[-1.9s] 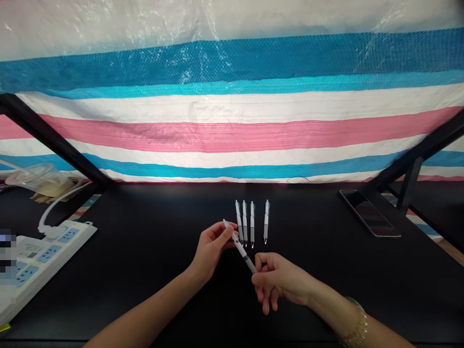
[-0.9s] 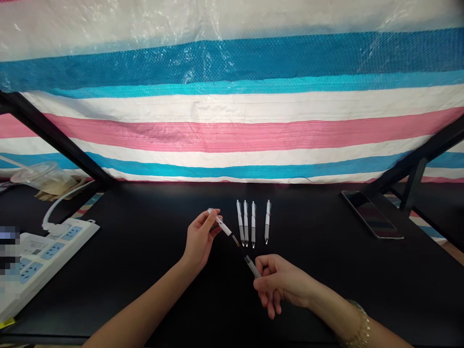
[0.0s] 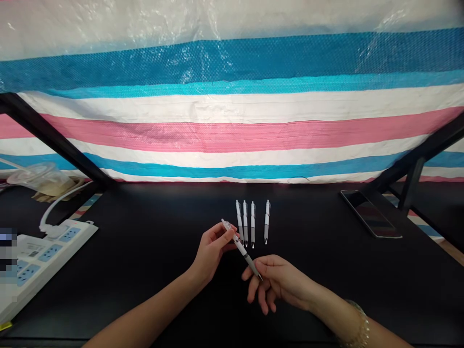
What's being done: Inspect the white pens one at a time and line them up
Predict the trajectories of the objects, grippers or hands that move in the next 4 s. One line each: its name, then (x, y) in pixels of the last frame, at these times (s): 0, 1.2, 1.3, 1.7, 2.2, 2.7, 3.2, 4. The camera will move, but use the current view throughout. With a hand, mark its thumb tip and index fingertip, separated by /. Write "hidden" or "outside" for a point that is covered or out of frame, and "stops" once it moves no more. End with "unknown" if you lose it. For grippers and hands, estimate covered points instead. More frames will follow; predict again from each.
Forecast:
white pen with grey grip: (242, 250) (241, 248) (241, 249) (241, 246) (237, 254) (235, 247) (236, 237) (235, 224)
left hand: (236, 228)/(236, 231) (235, 228)/(235, 230) (236, 230)/(236, 231) (235, 229)/(238, 225) (239, 230)/(233, 218) (234, 225)/(228, 214) (235, 214)/(228, 208) (230, 229)/(229, 218)
right hand: (253, 258)/(246, 277) (249, 271)/(250, 268) (247, 274)/(255, 276) (251, 270)/(241, 269) (252, 275)/(239, 271) (252, 274)/(241, 269) (254, 273)/(244, 272) (276, 240)/(261, 238)

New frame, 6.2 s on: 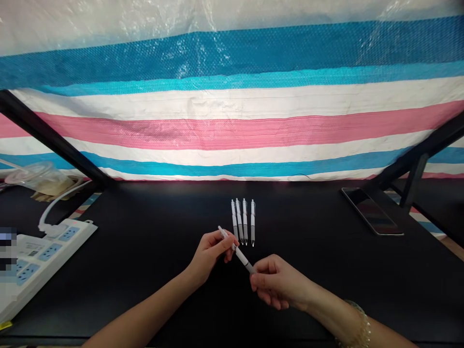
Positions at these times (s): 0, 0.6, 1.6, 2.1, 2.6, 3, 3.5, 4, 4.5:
white pen with grey grip: (239, 252) (238, 253) (235, 250) (220, 236) (236, 250) (236, 251) (234, 249) stops
left hand: (234, 236)/(238, 245) (229, 230)/(234, 240) (227, 229)/(231, 237) (207, 216)/(212, 223) (224, 229)/(228, 237) (227, 232)/(230, 239) stops
right hand: (247, 277)/(253, 291) (250, 260)/(248, 281) (250, 261)/(246, 279) (249, 281)/(257, 273) (249, 275)/(257, 271) (249, 266)/(257, 271) (247, 271)/(253, 273) (250, 258)/(246, 271) (250, 259)/(255, 282)

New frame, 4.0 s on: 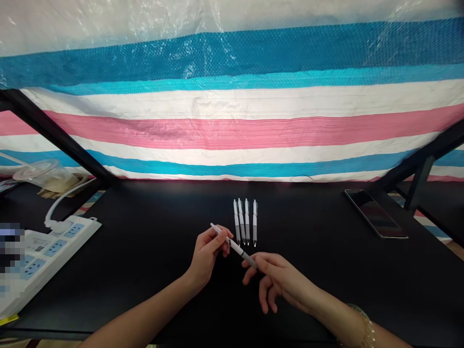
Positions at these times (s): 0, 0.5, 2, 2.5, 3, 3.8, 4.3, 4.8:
white pen with grey grip: (236, 247) (236, 247) (234, 247) (232, 247) (230, 241) (228, 227) (240, 216) (242, 205)
left hand: (227, 229)/(231, 238) (228, 231)/(233, 240) (235, 232)/(229, 215) (233, 228)/(227, 216) (231, 224)/(223, 209) (233, 211)/(225, 197) (228, 225)/(239, 213) (228, 211)/(238, 199)
right hand: (253, 257)/(249, 271) (252, 259)/(257, 282) (255, 263)/(243, 269) (255, 263)/(243, 269) (256, 267)/(247, 276) (261, 296)/(270, 279) (265, 259)/(269, 259) (273, 232)/(285, 239)

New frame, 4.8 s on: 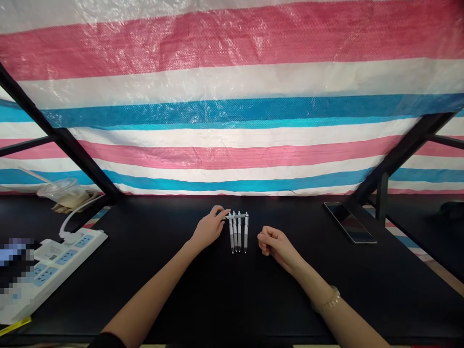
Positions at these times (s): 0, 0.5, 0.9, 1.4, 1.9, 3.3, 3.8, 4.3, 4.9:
white pen with grey grip: (231, 233) (231, 233) (231, 233) (243, 231) (243, 229) stops
white pen with grey grip: (235, 232) (235, 232) (235, 232) (246, 231) (247, 229) stops
white pen with grey grip: (239, 232) (239, 232) (239, 232) (250, 231) (251, 229) stops
white pen with grey grip: (246, 233) (246, 233) (246, 233) (253, 232) (255, 229) stops
white pen with grey grip: (235, 217) (228, 231) (228, 228) (239, 230) (239, 227) (239, 240) (234, 241) (239, 243) (239, 244)
left hand: (223, 222)/(231, 212) (220, 227)/(235, 218) (233, 254)/(238, 229) (241, 251)/(247, 239) (236, 239)/(242, 234) (234, 227)/(232, 223) (233, 228)/(237, 223) (240, 234)/(241, 233) (239, 234)/(243, 229)
right hand: (257, 236)/(269, 243) (258, 231)/(261, 240) (255, 237)/(259, 243) (254, 255)/(248, 233) (257, 248)/(253, 234) (245, 264)/(235, 265) (241, 256)/(232, 257) (240, 264)/(241, 277) (242, 267)/(227, 272)

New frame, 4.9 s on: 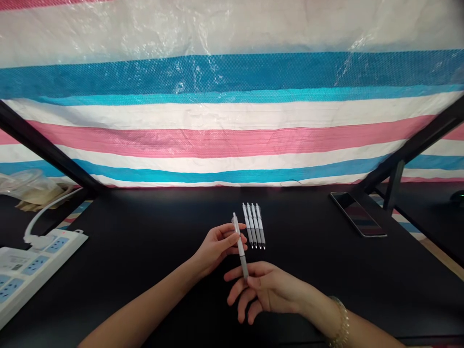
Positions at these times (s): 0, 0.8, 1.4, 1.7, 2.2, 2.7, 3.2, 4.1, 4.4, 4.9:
white pen with grey grip: (241, 246) (244, 256) (242, 251) (240, 249) (240, 249) (239, 248) (235, 244) (239, 245) stops
left hand: (240, 235)/(245, 228) (243, 240)/(243, 241) (242, 234)/(244, 233) (241, 231)/(245, 229) (241, 230)/(245, 229) (239, 229)/(243, 228) (233, 223)/(236, 221) (242, 232)/(240, 233) stops
right hand: (246, 277)/(228, 280) (250, 269)/(235, 285) (245, 262)/(237, 271) (243, 265)/(234, 269) (244, 264)/(236, 270) (244, 262)/(235, 269) (241, 289)/(240, 286) (242, 269)/(246, 273) (245, 255)/(236, 269) (243, 272)/(244, 276)

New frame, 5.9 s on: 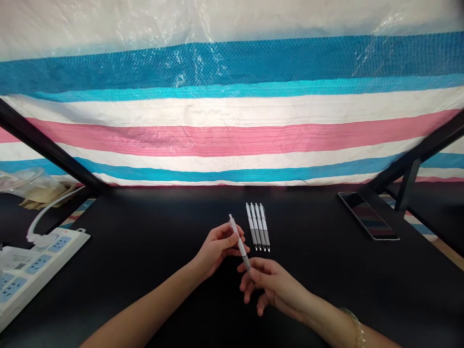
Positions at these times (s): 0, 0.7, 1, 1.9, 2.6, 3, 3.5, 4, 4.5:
white pen with grey grip: (251, 226) (251, 226) (251, 226) (251, 226) (251, 226) (251, 226) (251, 226) (251, 226) (259, 233)
white pen with grey grip: (241, 246) (239, 252) (239, 251) (237, 249) (234, 247) (235, 245) (238, 237) (241, 229) (246, 228)
left hand: (242, 233)/(242, 235) (243, 233)/(241, 217) (243, 232)/(238, 217) (240, 229)/(234, 216) (237, 224)/(232, 214) (237, 221)/(231, 214) (239, 213)/(233, 205) (244, 215)/(240, 209) (231, 225)/(229, 218)
right hand: (247, 270)/(241, 273) (250, 281)/(237, 270) (251, 282)/(237, 272) (250, 279)/(237, 272) (250, 278)/(238, 271) (251, 278)/(239, 271) (251, 275)/(241, 283) (259, 255)/(248, 253) (272, 252)/(261, 248)

